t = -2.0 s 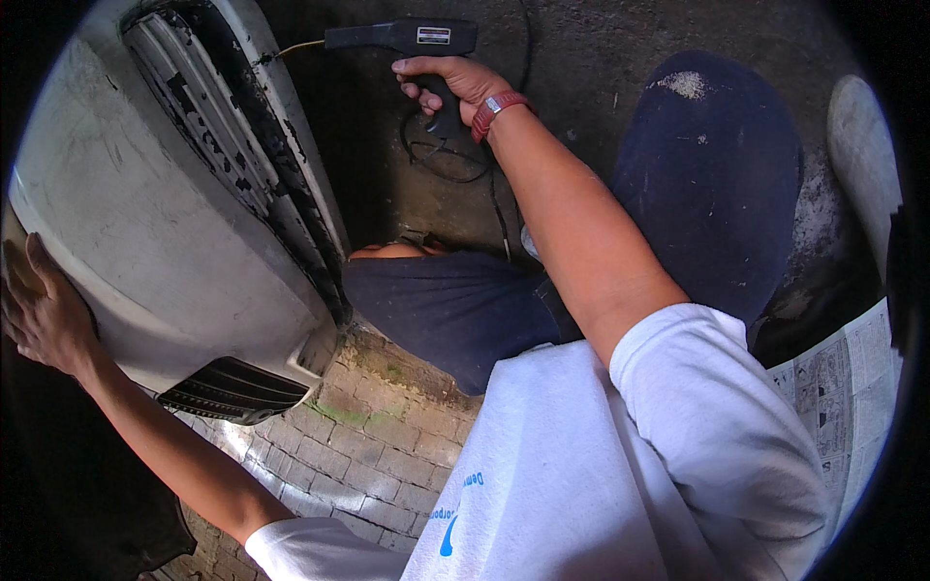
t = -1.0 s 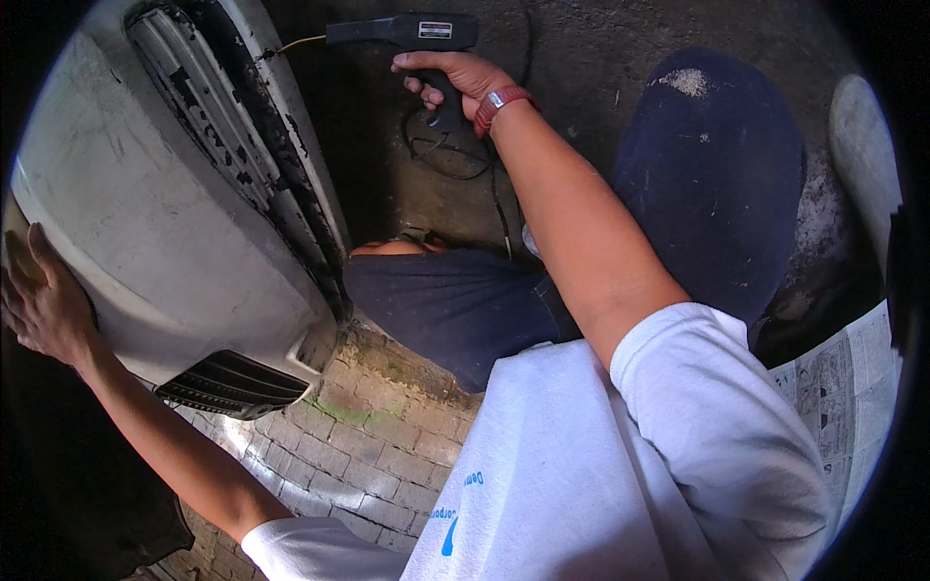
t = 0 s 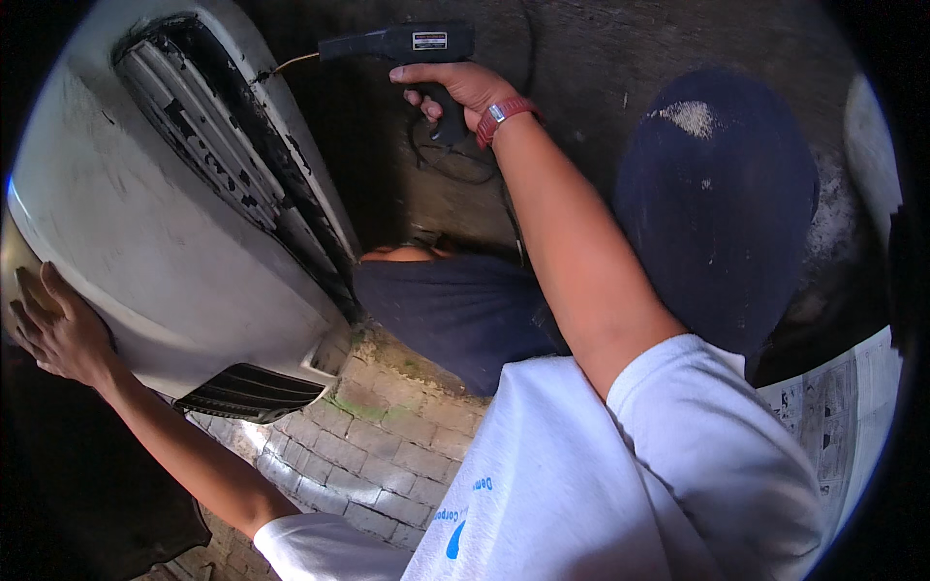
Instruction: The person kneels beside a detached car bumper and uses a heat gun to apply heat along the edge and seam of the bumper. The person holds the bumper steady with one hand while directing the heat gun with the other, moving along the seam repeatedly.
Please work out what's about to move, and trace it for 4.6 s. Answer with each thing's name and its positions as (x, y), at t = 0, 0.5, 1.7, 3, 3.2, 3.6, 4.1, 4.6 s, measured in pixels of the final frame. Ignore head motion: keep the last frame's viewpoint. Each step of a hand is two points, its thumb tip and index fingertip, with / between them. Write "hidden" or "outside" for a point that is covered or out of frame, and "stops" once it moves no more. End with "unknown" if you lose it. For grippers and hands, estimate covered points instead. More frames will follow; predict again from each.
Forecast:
black plastic welding heat gun: (413, 45) (413, 47) (414, 49) (414, 39) (356, 58) (333, 42) stops
right hand: (393, 77)/(397, 82) (394, 78)/(399, 86) (394, 77)/(399, 86) (389, 64)/(388, 75) (324, 87)/(318, 92) (299, 75)/(287, 73) stops

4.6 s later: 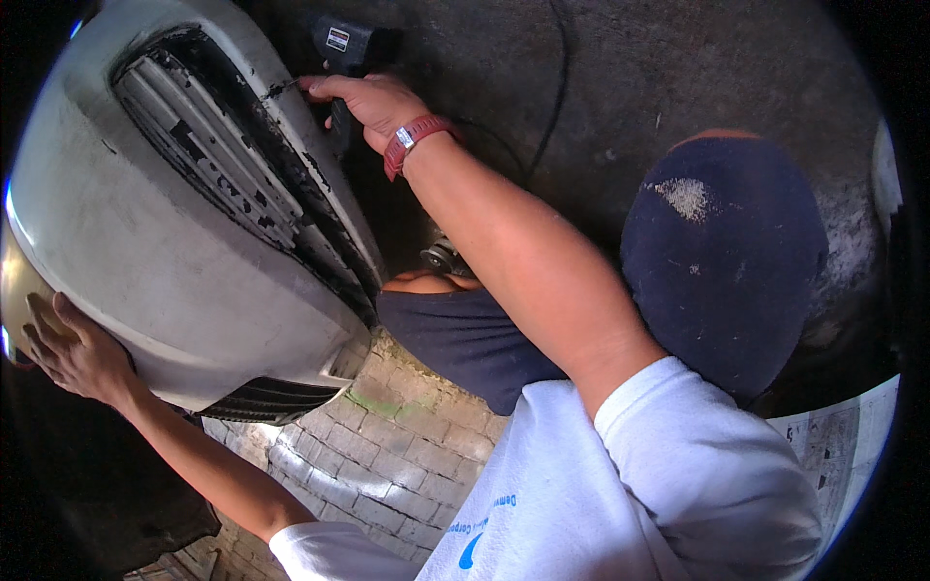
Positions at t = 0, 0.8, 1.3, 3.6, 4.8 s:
black plastic welding heat gun: (346, 49) (342, 51) (344, 46) (438, 2) (503, 143)
right hand: (310, 86)/(304, 87) (309, 90)/(299, 86) (309, 86)/(299, 82) (385, 75)/(405, 30) (478, 195)/(488, 158)

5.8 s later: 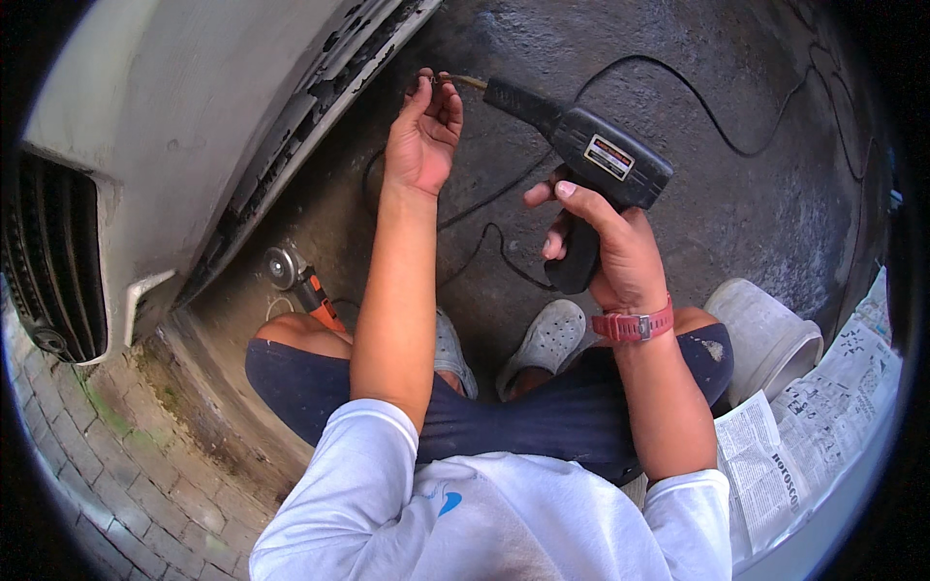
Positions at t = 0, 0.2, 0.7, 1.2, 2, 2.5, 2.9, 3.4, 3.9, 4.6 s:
black plastic welding heat gun: (599, 163) (597, 161) (594, 161) (595, 159) (607, 150) (629, 110) (544, 118) (522, 107) (516, 108) (541, 97)
left hand: (419, 83)/(425, 74) (428, 84)/(431, 74) (432, 82)/(436, 75) (435, 79)/(436, 70) (438, 50)/(446, 36) outside outside outside outside outside
right hand: (567, 185)/(552, 173) (567, 184)/(551, 172) (562, 185)/(553, 168) (563, 186)/(552, 167) (577, 166)/(555, 148) (680, 123)/(578, 102) (563, 119)/(512, 107) (536, 110)/(490, 102) (532, 105)/(478, 101) (546, 88)/(514, 97)

